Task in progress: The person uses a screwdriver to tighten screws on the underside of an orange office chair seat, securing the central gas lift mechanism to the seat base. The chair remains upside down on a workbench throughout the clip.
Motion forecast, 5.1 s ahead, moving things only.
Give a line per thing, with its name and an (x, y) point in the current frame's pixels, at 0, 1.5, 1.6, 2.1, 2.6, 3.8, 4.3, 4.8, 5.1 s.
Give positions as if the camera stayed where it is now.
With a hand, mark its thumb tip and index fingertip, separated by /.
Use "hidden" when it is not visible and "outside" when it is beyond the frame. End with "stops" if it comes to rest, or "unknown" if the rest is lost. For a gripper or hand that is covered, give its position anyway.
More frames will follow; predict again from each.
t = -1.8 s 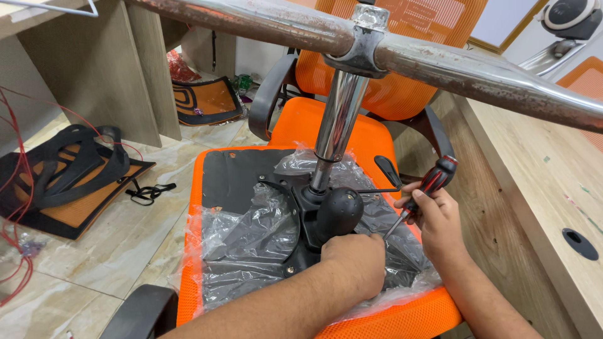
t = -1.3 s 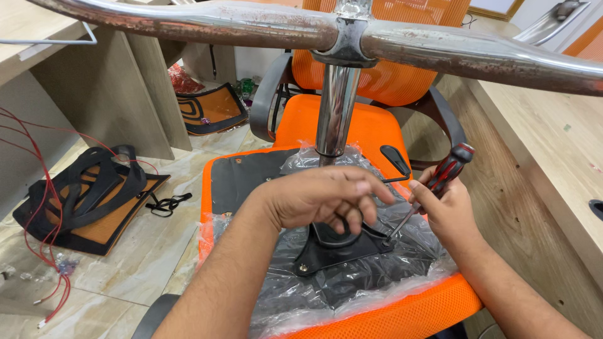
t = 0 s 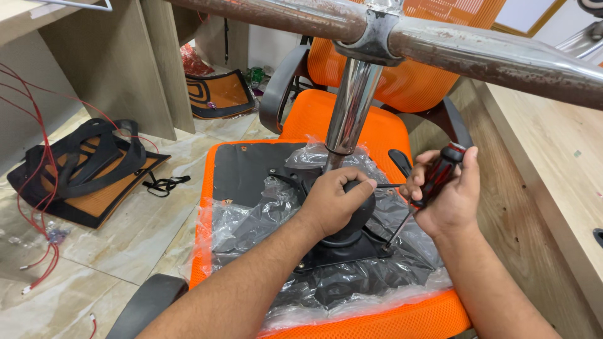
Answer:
red and black screwdriver: (432, 185) (439, 195) (441, 187) (441, 183) (447, 185) (429, 179) (431, 178) stops
left hand: (373, 185)/(367, 188) (391, 208)/(385, 200) (400, 229)/(397, 222) (384, 252)/(375, 249) (388, 254)/(381, 252) (385, 255)/(379, 253) (385, 256)/(377, 254) stops
right hand: (478, 150)/(426, 163) (438, 193)/(442, 173) (433, 190)/(439, 166) (413, 182)/(423, 179) (419, 184)/(429, 182) (409, 191)/(417, 186) (412, 192)/(429, 176) (418, 192)/(420, 186) (429, 190)/(426, 181)

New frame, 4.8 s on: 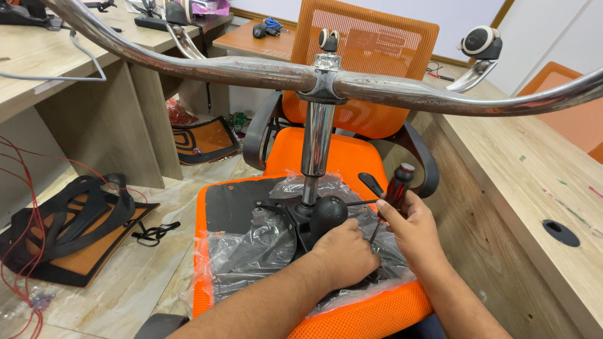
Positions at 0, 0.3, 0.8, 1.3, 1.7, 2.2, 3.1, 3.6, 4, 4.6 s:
right hand: (382, 205)/(384, 200) (389, 202)/(387, 195) (410, 193)/(389, 196) (417, 193)/(389, 195) (413, 194)/(389, 204) (403, 200)/(394, 200) (399, 201)/(388, 203) (393, 202)/(391, 207) stops

